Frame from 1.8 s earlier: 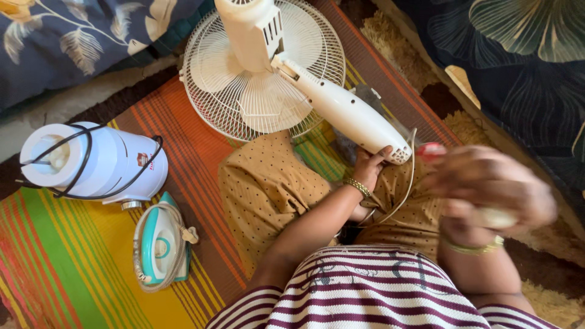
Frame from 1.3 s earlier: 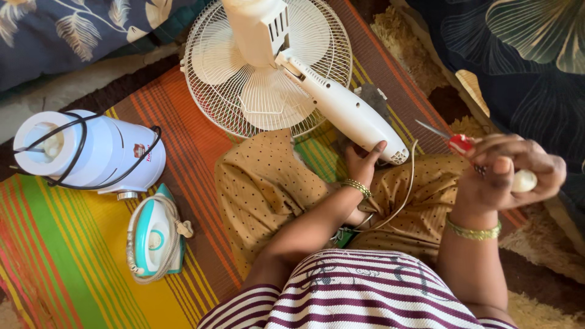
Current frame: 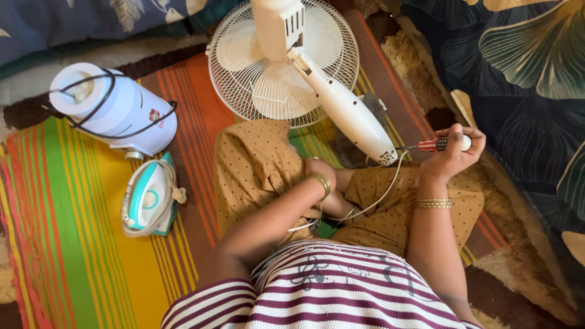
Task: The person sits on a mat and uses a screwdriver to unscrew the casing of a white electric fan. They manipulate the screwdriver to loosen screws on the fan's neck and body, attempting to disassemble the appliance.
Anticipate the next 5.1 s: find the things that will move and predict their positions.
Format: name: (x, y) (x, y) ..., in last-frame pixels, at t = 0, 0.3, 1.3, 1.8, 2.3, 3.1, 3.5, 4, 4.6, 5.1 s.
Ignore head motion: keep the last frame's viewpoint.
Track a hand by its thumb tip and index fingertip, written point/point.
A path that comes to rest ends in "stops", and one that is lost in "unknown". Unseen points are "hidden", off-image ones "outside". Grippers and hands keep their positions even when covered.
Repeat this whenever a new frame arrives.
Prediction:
red flag-patterned screwdriver: (431, 145) (430, 144) (443, 92) (340, 95) (399, 41) (401, 122) (363, 118) (355, 118) (345, 116) (351, 101)
white electric fan: (297, 66) (297, 66) (297, 66) (297, 66) (297, 66) (289, 86) (287, 77) (287, 76) (288, 77) (284, 68)
bundled white power cord: (352, 216) (346, 216) (307, 236) (189, 186) (278, 198) (311, 192) stops
left hand: (329, 185)/(321, 174) (339, 234)/(327, 223) (290, 239)/(290, 231) (150, 194)/(138, 198) (261, 164)/(254, 159) (303, 138)/(320, 139) (314, 124)/(332, 123) (317, 122)/(339, 123) (315, 121)/(338, 123) (328, 120)/(340, 115)
right hand: (459, 124)/(462, 135) (458, 123)/(462, 132) (416, 77)/(465, 51) (349, 73)/(361, 88) (388, 32)/(398, 57) (425, 120)/(455, 113) (366, 137)/(394, 132) (351, 140)/(371, 134) (336, 137)/(344, 130) (356, 126)/(358, 105)

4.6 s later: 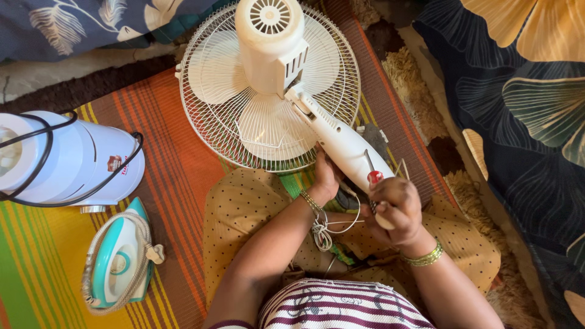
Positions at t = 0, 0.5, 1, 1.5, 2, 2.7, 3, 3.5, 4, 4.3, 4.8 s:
red flag-patterned screwdriver: (377, 181) (392, 173) (401, 168) (401, 164) (402, 179) (396, 180) (399, 169) (396, 179) (402, 173) (400, 180) (399, 180)
left hand: (317, 144)/(342, 143) (339, 154)/(347, 140) (362, 164)/(343, 140) stops
right hand: (363, 201)/(381, 206) (395, 202)/(404, 186) (390, 182)/(437, 170) (408, 182)/(416, 174) (416, 217)/(402, 206) (411, 225)/(396, 210) (390, 192)/(414, 174) (407, 223)/(396, 207) (387, 192)/(425, 172) (409, 222)/(402, 207) (397, 226)/(398, 198)

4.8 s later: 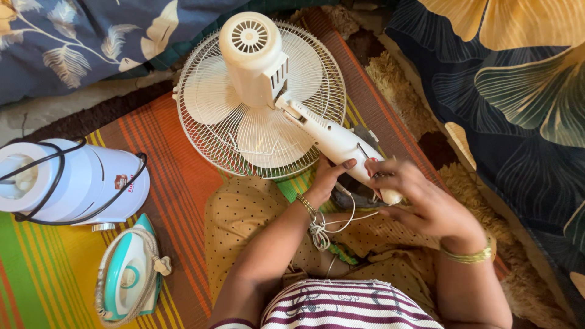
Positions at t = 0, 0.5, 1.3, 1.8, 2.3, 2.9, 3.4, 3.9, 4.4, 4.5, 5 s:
right hand: (378, 211)/(373, 184) (372, 201)/(384, 173) (385, 205)/(377, 186) (386, 208)/(377, 189) (381, 213)/(376, 192) (383, 209)/(377, 189) (380, 200)/(377, 170) (370, 207)/(377, 166) (358, 190)/(393, 171) (361, 200)/(384, 166) (362, 192)/(372, 172)

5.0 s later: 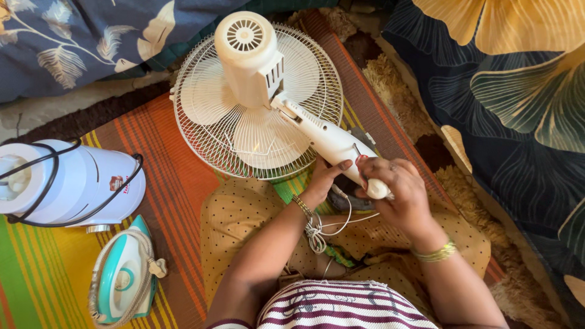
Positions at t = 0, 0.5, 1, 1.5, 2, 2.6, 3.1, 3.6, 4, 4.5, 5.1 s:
red flag-patterned screwdriver: (364, 164) (361, 185) (363, 163) (357, 187) (327, 216) (336, 201) (365, 173) (358, 182) (360, 181) (428, 180) (355, 152)
left hand: (347, 163)/(334, 144) (345, 161)/(334, 147) (349, 164)/(333, 145) (349, 166)/(338, 147) (343, 170)/(351, 164) (341, 168)/(342, 156) (345, 163)/(331, 145) (345, 162)/(336, 144) (346, 163)/(338, 144) (346, 160)/(339, 141) (349, 158)/(339, 138)
right hand: (358, 191)/(368, 171) (359, 230)/(333, 195) (355, 193)/(363, 188) (336, 226)/(338, 201) (335, 271)/(312, 266) (313, 244)/(328, 237) (370, 170)/(367, 179) (344, 192)/(357, 184) (347, 201)/(364, 197) (444, 212)/(487, 204) (357, 169)/(387, 159)

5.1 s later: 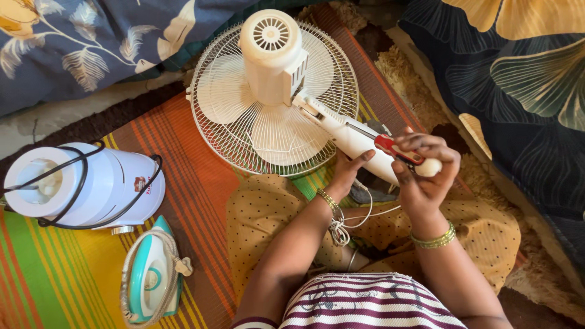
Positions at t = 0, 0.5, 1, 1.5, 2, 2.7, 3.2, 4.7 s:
red flag-patterned screwdriver: (390, 147) (375, 139) (367, 135) (366, 136) (364, 141) (364, 159) (361, 156) (384, 134)
left hand: (371, 154)/(358, 134) (372, 153)/(359, 136) (369, 155)/(356, 137) (369, 153)/(356, 135) (369, 153)/(363, 137) (371, 163)/(360, 141) (375, 163)/(363, 143) (343, 134)/(335, 121)
right hand: (393, 164)/(425, 153) (370, 150)/(398, 140) (362, 142)/(388, 126) (362, 146)/(388, 138) (371, 169)/(359, 158) (343, 180)/(369, 152) (357, 178)/(382, 163) (395, 153)/(403, 134)

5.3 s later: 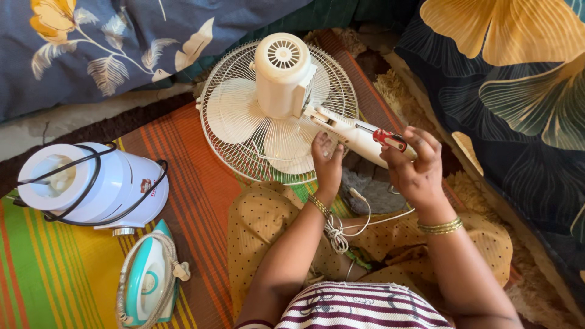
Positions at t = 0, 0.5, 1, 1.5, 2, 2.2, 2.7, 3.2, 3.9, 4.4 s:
red flag-patterned screwdriver: (384, 138) (383, 142) (385, 141) (385, 143) (391, 137) (395, 138) (383, 125) (383, 138) (390, 128) (391, 130)
white electric fan: (303, 115) (311, 107) (323, 101) (323, 101) (313, 105) (315, 106) (308, 111) (303, 110) (297, 104) (299, 106)
left hand: (342, 143)/(325, 130) (345, 147)/(352, 119) (371, 146)/(381, 132) (366, 144)/(377, 134) (337, 130)/(350, 119) (338, 132)/(352, 119) (377, 174)/(346, 153) (372, 144)/(369, 139) stops
right hand: (389, 150)/(388, 147) (371, 158)/(401, 147) (395, 165)/(399, 134) (386, 166)/(411, 136) (389, 152)/(410, 133) (397, 163)/(422, 129) (390, 141)/(392, 121) (424, 157)/(380, 152) (428, 132)/(397, 129) (435, 137)/(394, 144)

